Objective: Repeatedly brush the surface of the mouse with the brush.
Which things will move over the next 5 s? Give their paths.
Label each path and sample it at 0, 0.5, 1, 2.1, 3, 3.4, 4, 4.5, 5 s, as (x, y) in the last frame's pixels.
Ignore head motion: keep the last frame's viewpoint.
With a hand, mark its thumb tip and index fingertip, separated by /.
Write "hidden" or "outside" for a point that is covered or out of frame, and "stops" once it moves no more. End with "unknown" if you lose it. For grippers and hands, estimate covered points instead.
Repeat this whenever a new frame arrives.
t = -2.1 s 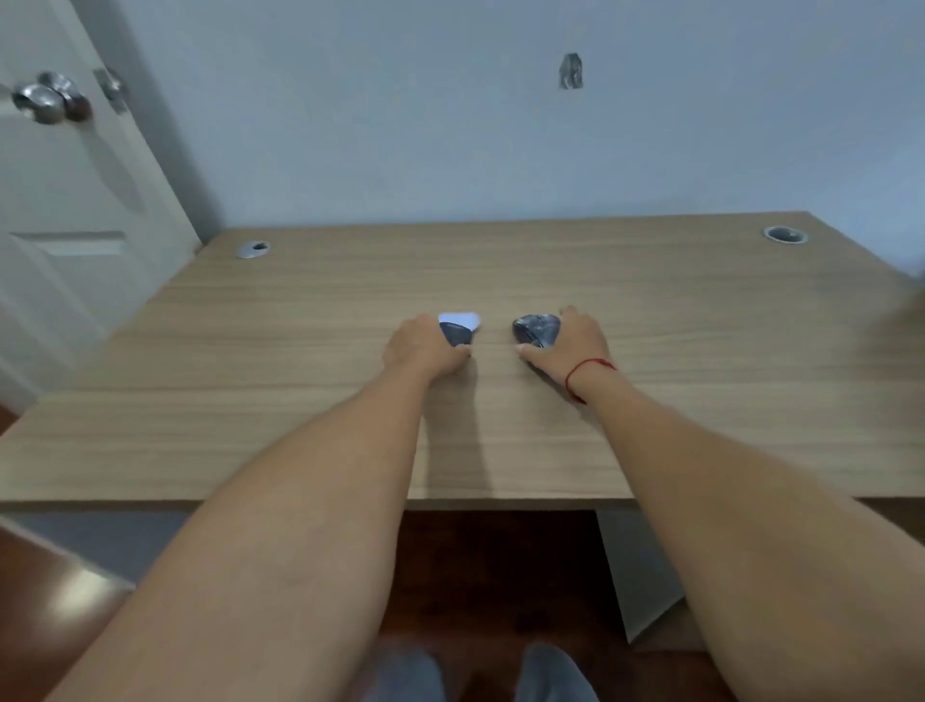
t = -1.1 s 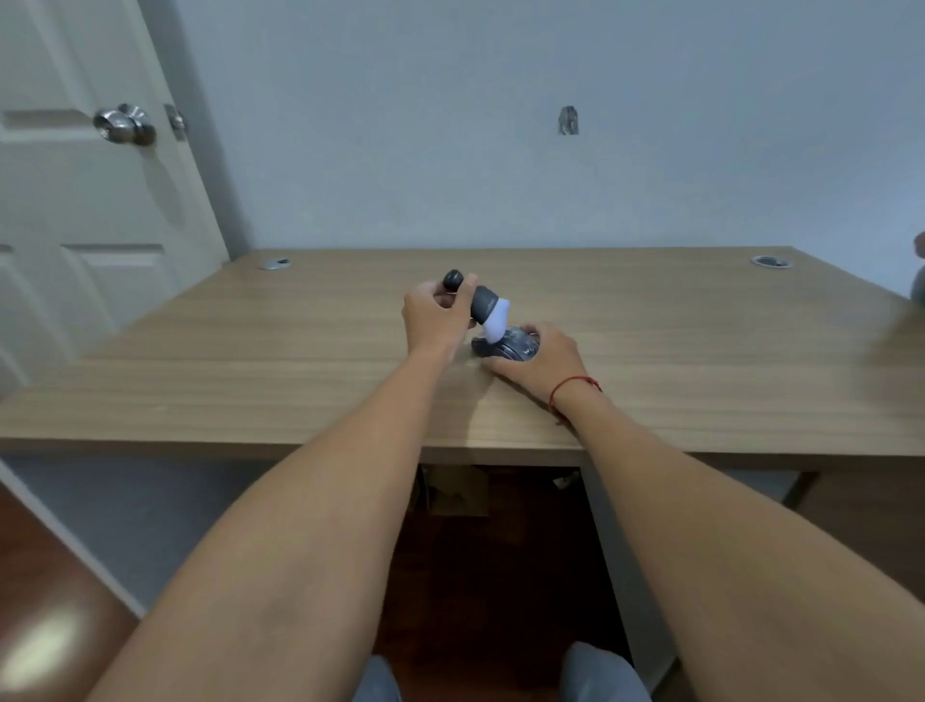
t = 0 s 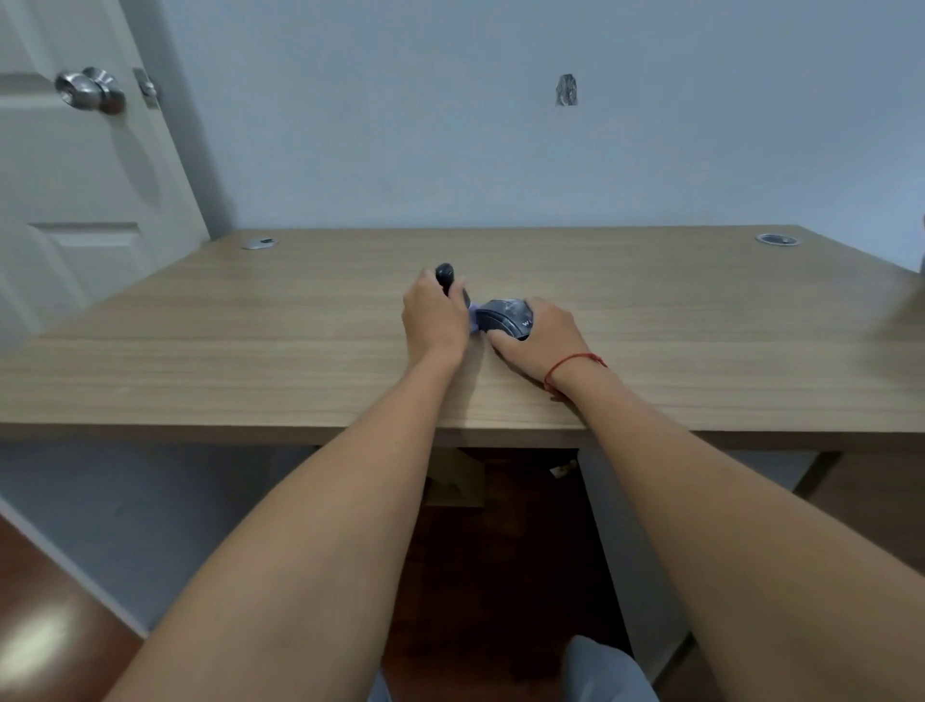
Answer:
black-handled brush with white bristles: (457, 297) (466, 286) (466, 292) (476, 279) (484, 286) (485, 279) (475, 293) (462, 287) (460, 287)
left hand: (454, 273)/(443, 282) (454, 259)/(449, 281) (448, 264)/(449, 287) (462, 255)/(458, 269) (478, 264)/(467, 275) (476, 257)/(469, 271) (466, 270)/(455, 277) (450, 265)/(441, 261) (446, 267)/(438, 260)
right hand: (493, 332)/(506, 325) (483, 329)/(506, 315) (521, 306)/(526, 325) (515, 303)/(518, 324) (494, 327)/(520, 310) (488, 328)/(527, 306) (501, 331)/(530, 303) (509, 335)/(537, 291) (527, 341)/(545, 284)

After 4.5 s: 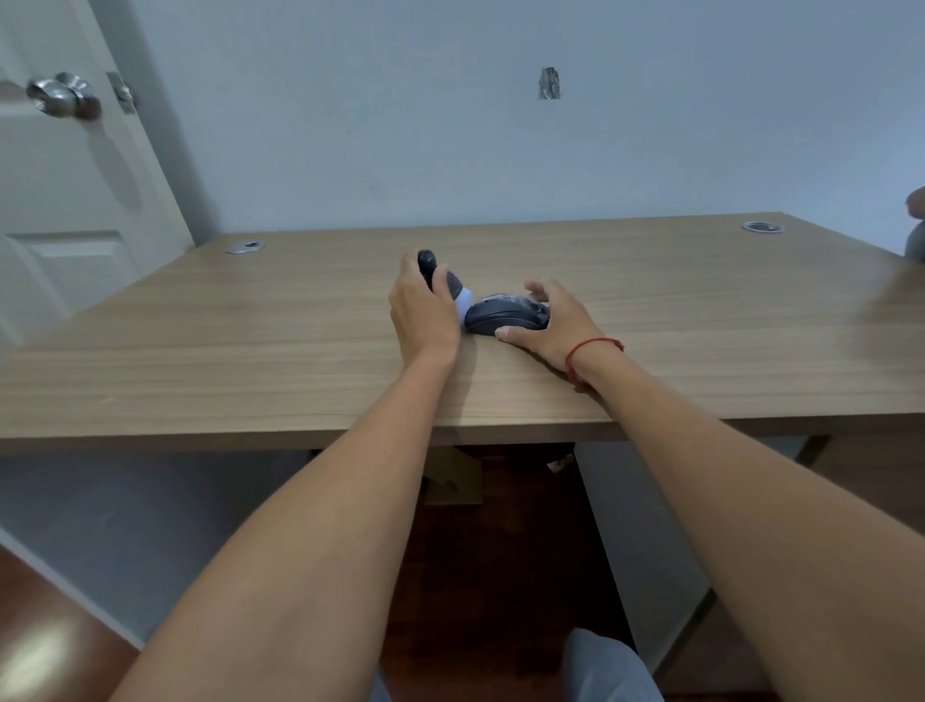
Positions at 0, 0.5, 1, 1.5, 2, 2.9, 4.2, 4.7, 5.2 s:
black-handled brush with white bristles: (448, 285) (446, 285) (473, 279) (452, 286) (470, 277) (481, 283) (475, 282) (462, 271) (478, 279)
left hand: (435, 263)/(427, 259) (432, 266)/(423, 259) (462, 261)/(457, 249) (437, 265)/(432, 261) (458, 259)/(452, 246) (473, 263)/(472, 247) (470, 259)/(464, 247) (448, 250)/(447, 242) (467, 255)/(462, 240)
right hand: (498, 332)/(524, 287) (515, 338)/(532, 280) (485, 306)/(518, 307) (484, 315)/(519, 289) (483, 306)/(518, 284) (470, 324)/(505, 310) (475, 327)/(516, 281) (480, 321)/(501, 311) (486, 328)/(506, 317)

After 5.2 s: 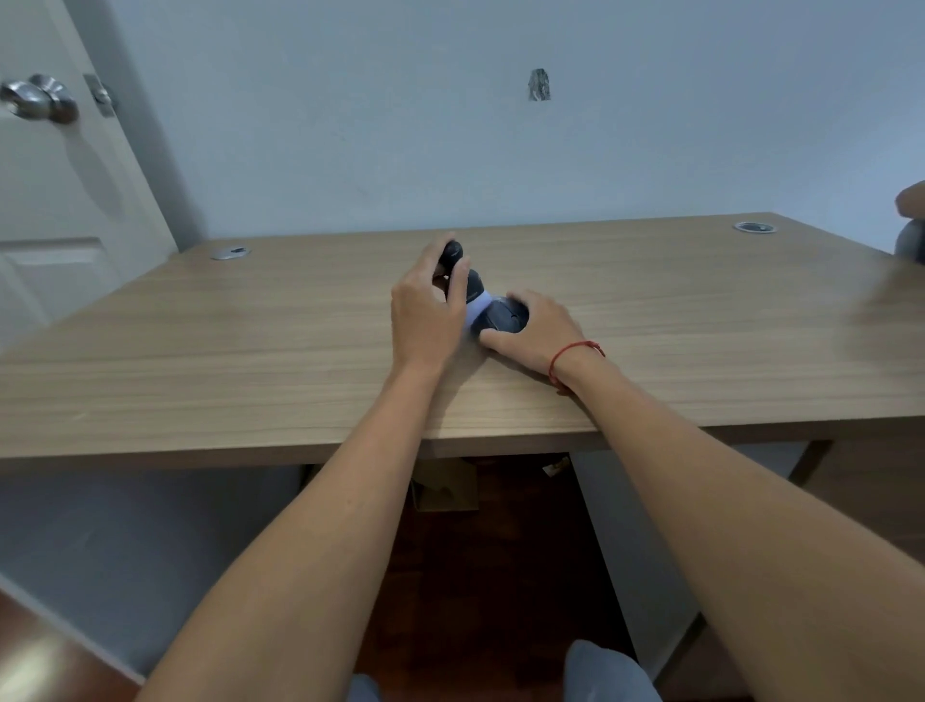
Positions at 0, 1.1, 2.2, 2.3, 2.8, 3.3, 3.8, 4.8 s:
black-handled brush with white bristles: (470, 284) (455, 280) (469, 317) (469, 316) (466, 305) (466, 308) (472, 307) (451, 296)
left hand: (458, 260)/(453, 244) (442, 256)/(437, 249) (460, 281)/(455, 300) (465, 281)/(456, 298) (460, 271)/(442, 276) (463, 279)/(439, 282) (465, 279)/(437, 285) (449, 267)/(439, 277)
right hand: (479, 334)/(500, 323) (484, 336)/(493, 309) (499, 299)/(509, 315) (499, 300)/(507, 311) (503, 299)/(512, 311) (504, 298)/(514, 308) (503, 299)/(512, 311) (489, 334)/(502, 299)

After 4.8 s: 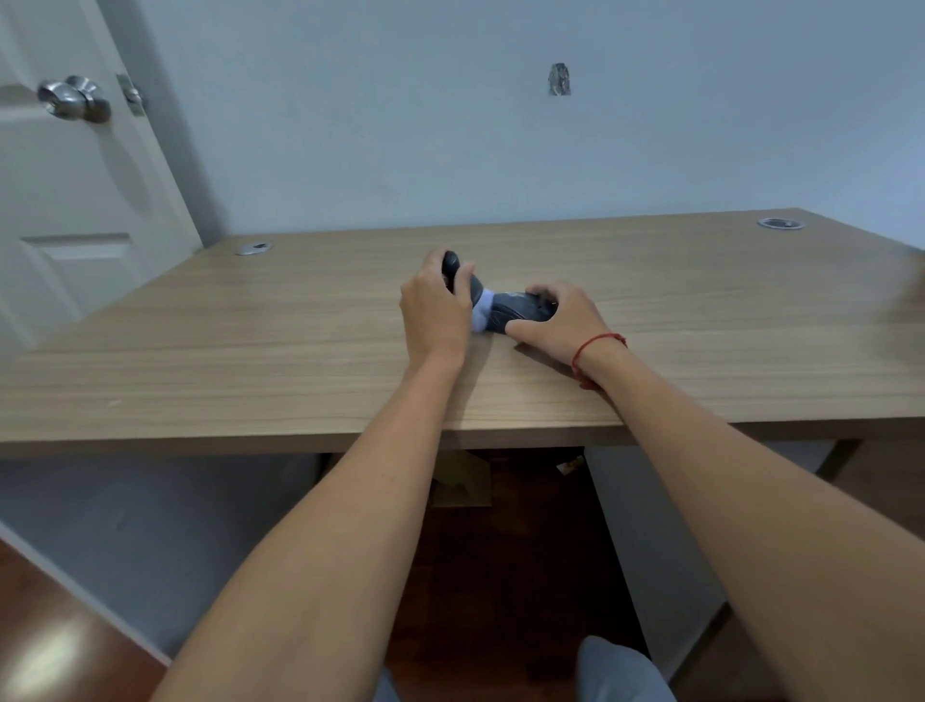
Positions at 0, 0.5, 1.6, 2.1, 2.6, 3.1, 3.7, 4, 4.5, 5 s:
black-handled brush with white bristles: (471, 290) (470, 286) (476, 291) (485, 283) (505, 283) (489, 275) (514, 274) (502, 256) (479, 286) (501, 274)
left hand: (470, 261)/(460, 271) (466, 258)/(457, 255) (480, 266)/(472, 261) (482, 254)/(479, 257) (510, 252)/(506, 238) (498, 247)/(485, 259) (519, 241)/(507, 253) (495, 229)/(491, 232) (490, 262)/(483, 264) (506, 242)/(500, 245)
right hand: (508, 328)/(522, 294) (543, 317)/(540, 279) (483, 319)/(518, 290) (490, 324)/(539, 279) (489, 331)/(536, 281) (488, 331)/(537, 282) (492, 339)/(534, 284) (493, 339)/(530, 284) (493, 339)/(534, 282) (493, 338)/(521, 292)

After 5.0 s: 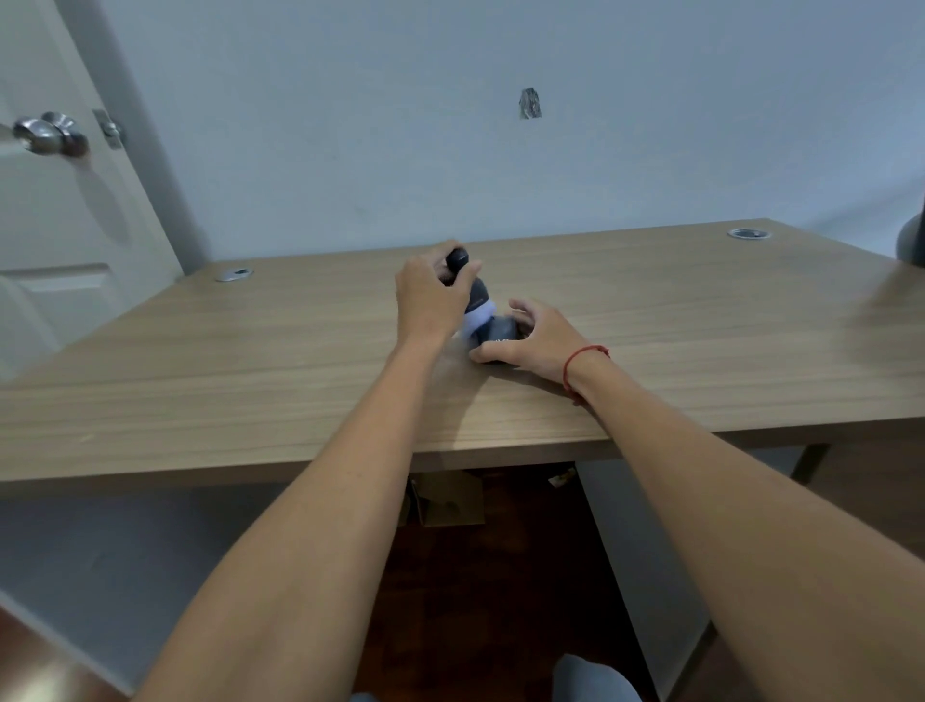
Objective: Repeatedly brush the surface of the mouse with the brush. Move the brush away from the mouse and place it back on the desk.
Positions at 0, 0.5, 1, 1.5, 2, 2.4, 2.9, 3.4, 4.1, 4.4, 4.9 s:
black-handled brush with white bristles: (474, 294) (491, 302) (493, 287) (456, 306) (444, 317) (454, 316) (447, 312) (480, 296) (491, 290) (498, 299) (437, 321)
left hand: (477, 262)/(471, 266) (491, 272)/(480, 281) (495, 256)/(489, 250) (457, 283)/(454, 282) (435, 289)/(429, 295) (445, 284)/(436, 288) (447, 276)/(429, 278) (489, 267)/(479, 257) (510, 271)/(505, 257) (517, 279)/(514, 266) (453, 327)/(457, 314)
right hand: (467, 357)/(497, 310) (466, 355)/(504, 308) (474, 355)/(510, 300) (474, 351)/(490, 331) (500, 310)/(506, 339) (502, 309)/(500, 339) (476, 325)/(502, 306) (468, 351)/(520, 293) (470, 349)/(520, 288) (467, 349)/(516, 290) (472, 347)/(496, 307)

